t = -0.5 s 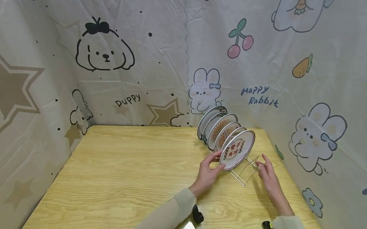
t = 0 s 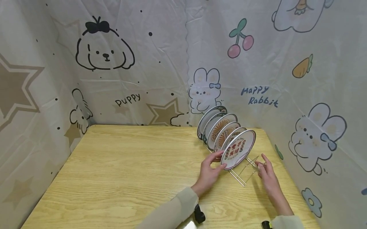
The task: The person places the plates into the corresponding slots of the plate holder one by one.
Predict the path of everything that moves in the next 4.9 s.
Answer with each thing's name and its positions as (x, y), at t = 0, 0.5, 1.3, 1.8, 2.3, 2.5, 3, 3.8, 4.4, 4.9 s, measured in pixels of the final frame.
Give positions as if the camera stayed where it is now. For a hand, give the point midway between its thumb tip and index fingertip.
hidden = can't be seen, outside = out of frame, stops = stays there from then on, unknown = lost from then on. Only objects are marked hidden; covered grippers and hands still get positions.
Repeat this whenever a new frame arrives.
white plate with red Chinese characters: (238, 150) (240, 150) (241, 149) (241, 149) (241, 149) (241, 149) (241, 148) (234, 151) (229, 151) (222, 152)
wire plate rack with plates: (231, 159) (231, 159) (231, 159) (231, 159) (231, 159) (231, 159) (231, 159) (226, 158) (222, 158) (217, 159)
left hand: (224, 157) (226, 157) (228, 158) (227, 159) (227, 159) (225, 158) (236, 167) (239, 174) (232, 175) (218, 173)
right hand: (259, 157) (259, 157) (259, 158) (260, 157) (259, 157) (260, 157) (258, 158) (248, 162) (241, 164) (233, 166)

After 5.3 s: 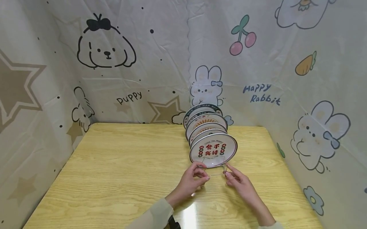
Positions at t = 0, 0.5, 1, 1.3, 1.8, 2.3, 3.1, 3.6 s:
white plate with red Chinese characters: (213, 150) (200, 152) (186, 150) (182, 148) (182, 146) stops
wire plate rack with plates: (210, 158) (199, 158) (185, 157) (182, 156) (183, 153) stops
left hand: (207, 171) (190, 171) (176, 170) (173, 168) (172, 165) stops
right hand: (224, 166) (209, 170) (195, 167) (192, 165) (191, 163) stops

